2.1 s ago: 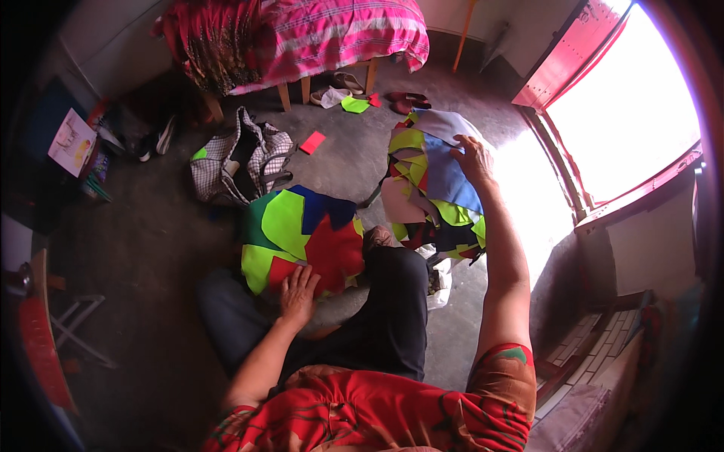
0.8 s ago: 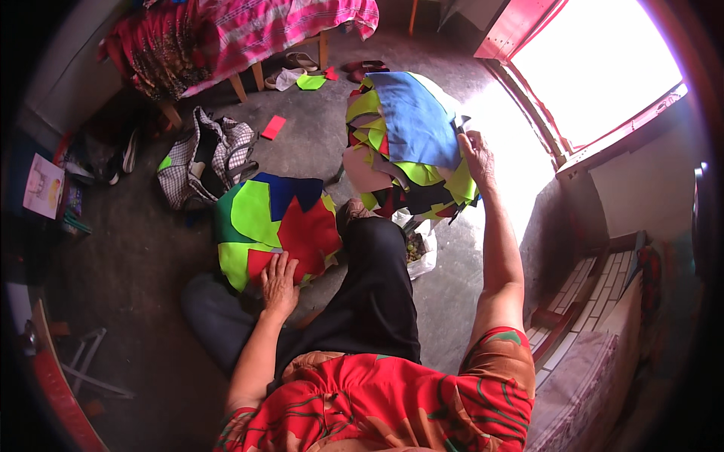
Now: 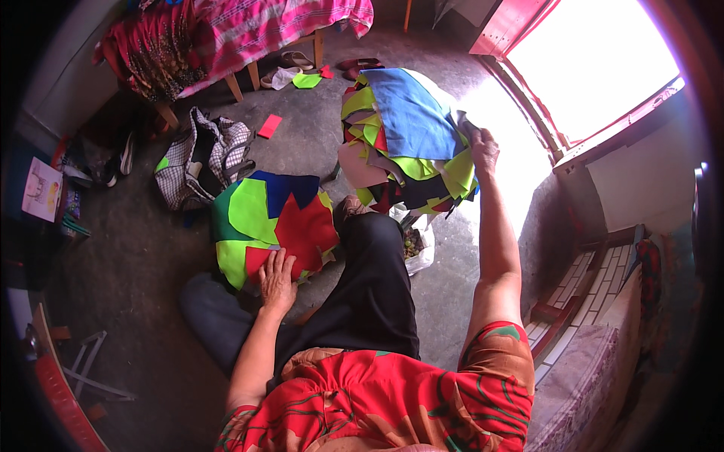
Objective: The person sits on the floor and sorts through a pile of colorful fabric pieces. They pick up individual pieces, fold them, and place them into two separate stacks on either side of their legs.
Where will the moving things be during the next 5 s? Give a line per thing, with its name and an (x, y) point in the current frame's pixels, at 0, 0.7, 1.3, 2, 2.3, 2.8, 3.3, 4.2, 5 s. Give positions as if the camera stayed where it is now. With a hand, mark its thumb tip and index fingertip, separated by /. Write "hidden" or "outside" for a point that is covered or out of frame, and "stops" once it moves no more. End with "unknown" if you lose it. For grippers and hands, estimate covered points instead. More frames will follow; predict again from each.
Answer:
grey fabric piece: (466, 125) (496, 152) hidden hidden hidden hidden hidden hidden hidden
long lime green fabric piece: (458, 173) (458, 173) (466, 169) (452, 113) (435, 111) (440, 107) (439, 106) hidden hidden
right hand: (474, 130)/(475, 131) (514, 152)/(511, 147) (475, 145)/(478, 147) (470, 88)/(474, 83) (430, 95)/(446, 95) (445, 96)/(452, 95) (442, 93)/(448, 93) (453, 97)/(459, 98) (448, 97)/(455, 96)

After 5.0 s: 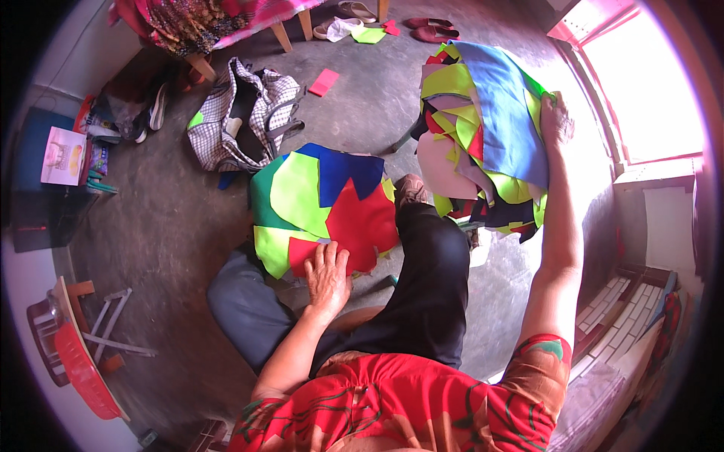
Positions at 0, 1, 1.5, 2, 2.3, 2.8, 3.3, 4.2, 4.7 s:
small lime green fabric piece: (535, 87) (588, 56) (336, 201) (305, 206) (287, 213) (238, 240) (213, 229) (269, 224) (277, 228)
long lime green fabric piece: hidden (570, 93) (386, 235) (360, 229) (340, 241) (305, 270) (315, 330) (327, 330) (326, 331)
left hand: (345, 277)/(344, 253) (349, 273)/(348, 251) (326, 247)/(333, 229) (276, 211)/(294, 198) (259, 204)/(274, 200) (201, 211)/(213, 207) (183, 221)/(192, 212) (260, 205)/(262, 203) (260, 210)/(260, 205)
right hand: (542, 93)/(548, 93) (607, 73)/(606, 60) (366, 194)/(356, 170) (329, 196)/(316, 189) (312, 201)/(307, 197) (282, 261)/(284, 250) (300, 356)/(299, 350) (300, 348)/(303, 343) (301, 347)/(303, 341)

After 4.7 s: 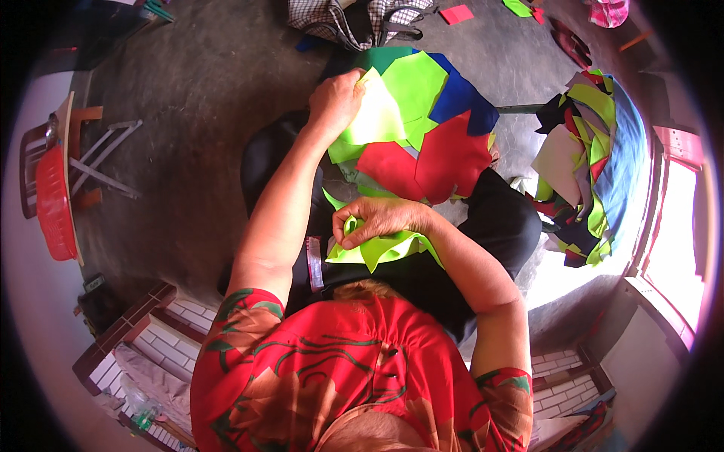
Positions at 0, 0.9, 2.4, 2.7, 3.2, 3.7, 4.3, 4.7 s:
grey fabric piece: hidden hidden hidden hidden hidden hidden (396, 120) (408, 158)
long lime green fabric piece: (379, 246) (379, 227) (401, 119) (405, 111) (409, 110) (404, 103) (369, 106) (355, 72)
left hand: (365, 84)/(364, 79) (352, 68)/(339, 46) (387, 86)/(389, 81) (382, 78)/(380, 77) (401, 91)/(402, 89) (365, 58)/(384, 75) (318, 44)/(344, 61) (283, 42)/(321, 33)
right hand: (344, 252)/(344, 246) (352, 218)/(352, 211) (432, 105)/(422, 91) (442, 104)/(436, 93) (433, 108)/(432, 87) (430, 109)/(429, 90) (404, 126)/(401, 123) (446, 123)/(411, 122)

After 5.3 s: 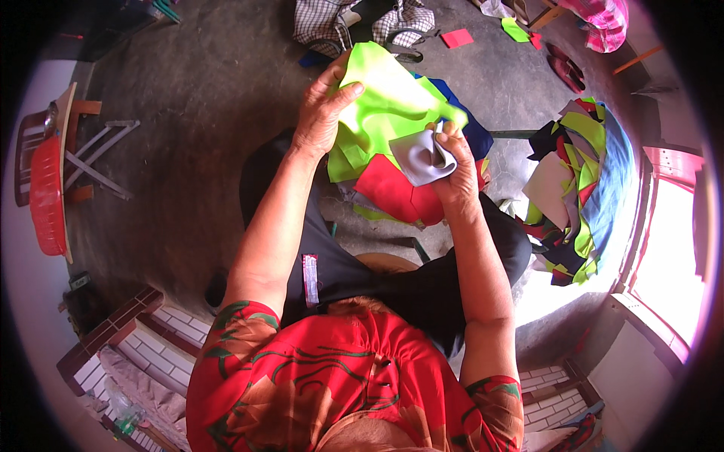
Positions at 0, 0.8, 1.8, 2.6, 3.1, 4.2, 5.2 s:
grey fabric piece: (423, 156) (420, 182) (449, 162) (495, 164) (492, 187) hidden hidden
long lime green fabric piece: (390, 94) (377, 104) (435, 125) (500, 141) (493, 162) (420, 126) (427, 134)
lime green fabric piece: hidden hidden (405, 119) (425, 137) (419, 152) (392, 146) hidden
left hand: (359, 83)/(358, 55) (405, 147)/(406, 142) (373, 125)/(373, 111) (412, 149)/(400, 116) (413, 151)/(432, 120) (355, 114)/(356, 84) (381, 156)/(408, 149)
right hand: (442, 135)/(441, 122) (434, 126)/(415, 141) (476, 129)/(480, 135) (533, 136)/(534, 144) (528, 148)/(526, 140) (462, 169)/(472, 168) (471, 187)/(465, 175)

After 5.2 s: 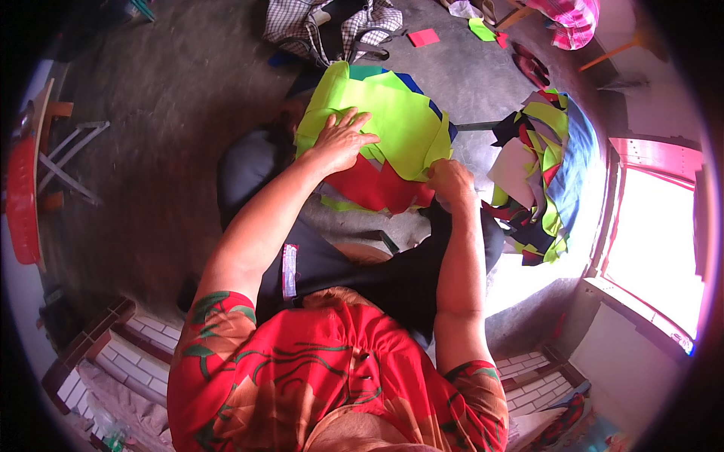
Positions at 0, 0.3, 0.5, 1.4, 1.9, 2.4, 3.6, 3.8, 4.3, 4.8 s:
grey fabric piece: hidden hidden hidden (399, 152) (390, 120) (389, 109) (377, 148) (377, 143) (382, 139) (382, 138)
long lime green fabric piece: (394, 122) (391, 119) (391, 121) (386, 101) stops
left hand: (348, 148)/(375, 141) (349, 147)/(374, 144) (348, 147)/(372, 145) (389, 115)/(403, 127) (365, 98)/(370, 96) (358, 95)/(351, 86) (351, 140)/(359, 132) (355, 143)/(364, 134) (350, 158)/(368, 140) (350, 158)/(369, 140)
right hand: (437, 176)/(430, 166) (428, 172)/(428, 155) (428, 182)/(430, 180) (434, 115)/(411, 116) (441, 112)/(409, 103) (403, 131)/(407, 116) (401, 151)/(400, 135) (394, 164)/(389, 155) (381, 165)/(383, 150) (375, 167)/(378, 149)

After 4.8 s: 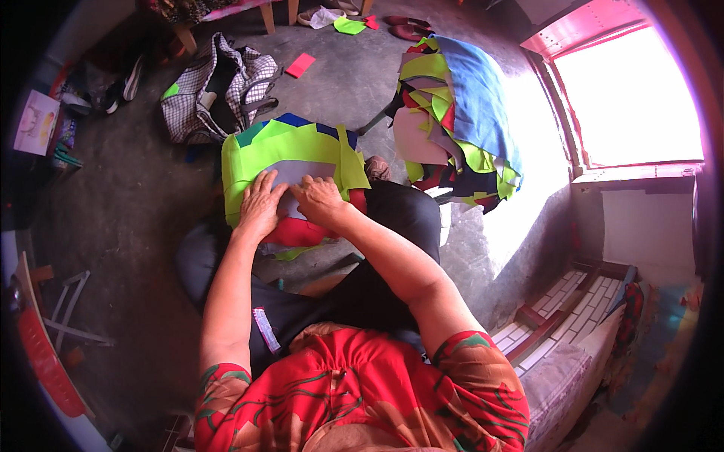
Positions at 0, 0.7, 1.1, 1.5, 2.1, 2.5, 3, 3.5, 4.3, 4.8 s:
grey fabric piece: (296, 179) (301, 178) (299, 179) (306, 183) (308, 182) (261, 236) stops
right hand: (302, 207)/(296, 190) (308, 207)/(302, 189) (308, 207)/(302, 189) (324, 200)/(313, 175) (385, 205)/(390, 191) (388, 199)/(392, 188) stops

